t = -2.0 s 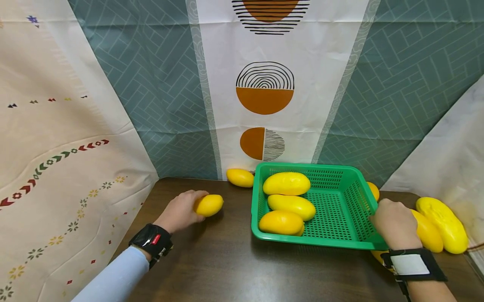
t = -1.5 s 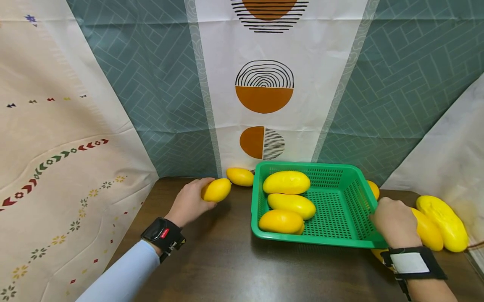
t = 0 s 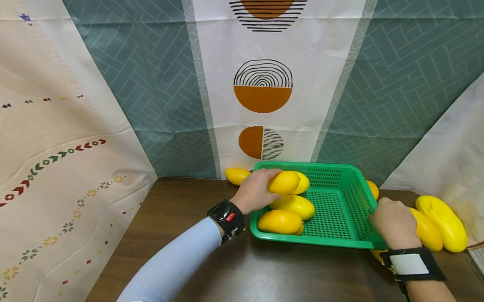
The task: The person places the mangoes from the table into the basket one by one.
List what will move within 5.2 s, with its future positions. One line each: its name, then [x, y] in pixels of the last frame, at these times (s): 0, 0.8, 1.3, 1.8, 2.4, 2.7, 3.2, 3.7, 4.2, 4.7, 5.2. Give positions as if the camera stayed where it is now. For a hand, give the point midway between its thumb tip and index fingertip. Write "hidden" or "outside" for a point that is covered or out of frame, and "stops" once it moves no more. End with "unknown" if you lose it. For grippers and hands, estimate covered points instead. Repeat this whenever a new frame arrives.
small yellow mango: [283, 182] [286, 194] [284, 199] [280, 200] [275, 199] stops
small yellow mango: [238, 176] [238, 176] [238, 176] [238, 176] [238, 176] [238, 176] [245, 177] [243, 178] [236, 182] [236, 171] [268, 163]
left hand: [279, 183] [283, 195] [277, 198] [271, 196] [240, 170] [238, 173] [243, 178] [239, 181] [232, 187] [232, 172] [263, 162]

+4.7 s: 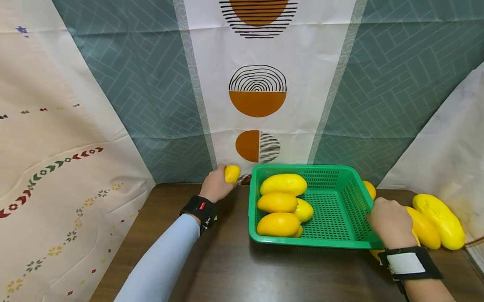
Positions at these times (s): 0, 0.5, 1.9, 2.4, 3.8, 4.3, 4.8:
small yellow mango: [232, 174] [262, 166] [245, 181] stops
green plastic basket: [313, 207] [313, 207] [308, 207] [308, 207] [292, 204] [281, 203] [281, 203]
small orange-yellow mango: [370, 190] [370, 190] [370, 190] [370, 190] hidden [359, 194] [358, 194]
left hand: [229, 176] [260, 165] [260, 169] [238, 179] [229, 198] [220, 198] [221, 200]
right hand: [373, 217] [373, 219] [367, 219] [364, 221] unknown

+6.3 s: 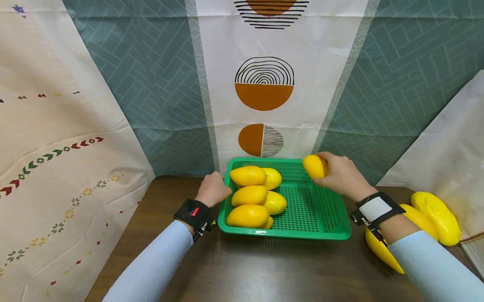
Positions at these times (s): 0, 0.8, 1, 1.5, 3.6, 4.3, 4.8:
small orange-yellow mango: [315, 167] [290, 182] [290, 186] [291, 187] [296, 186] stops
long yellow mango: [386, 214] [386, 214] [386, 214] [386, 214] [388, 221] [389, 226] [382, 221]
right hand: [315, 167] [289, 182] [289, 186] [289, 186] [377, 213] [382, 218] [374, 212]

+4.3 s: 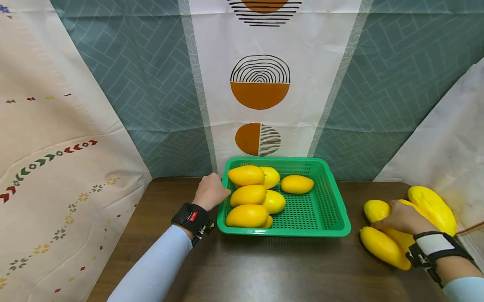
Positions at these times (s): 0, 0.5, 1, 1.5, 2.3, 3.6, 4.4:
long yellow mango: [388, 222] [381, 217] [368, 194] [339, 164] [309, 194] [306, 209] [308, 209]
right hand: [380, 214] [372, 208] [361, 187] [334, 158] [298, 188] [298, 208] [325, 178]

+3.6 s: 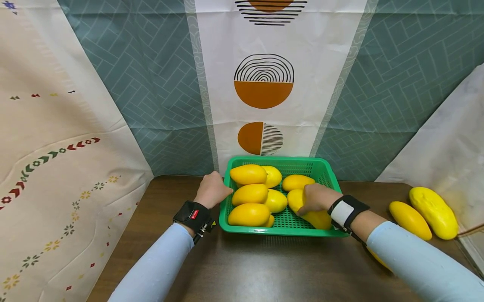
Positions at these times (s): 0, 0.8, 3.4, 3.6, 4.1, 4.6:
medium orange-yellow mango: [410, 221] hidden hidden [396, 218] [375, 193] [344, 171]
right hand: [300, 207] [328, 178] unknown

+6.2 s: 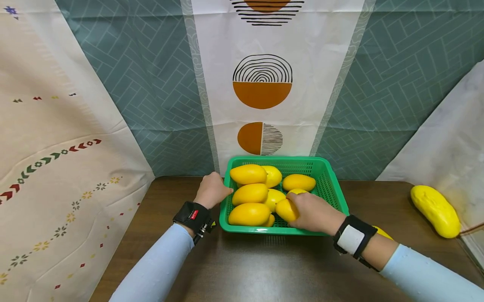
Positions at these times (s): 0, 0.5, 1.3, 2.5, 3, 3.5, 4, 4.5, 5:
right hand: [286, 214] [285, 216] [283, 218] [306, 204] [339, 198] [358, 208] [363, 223] [368, 234] [369, 240]

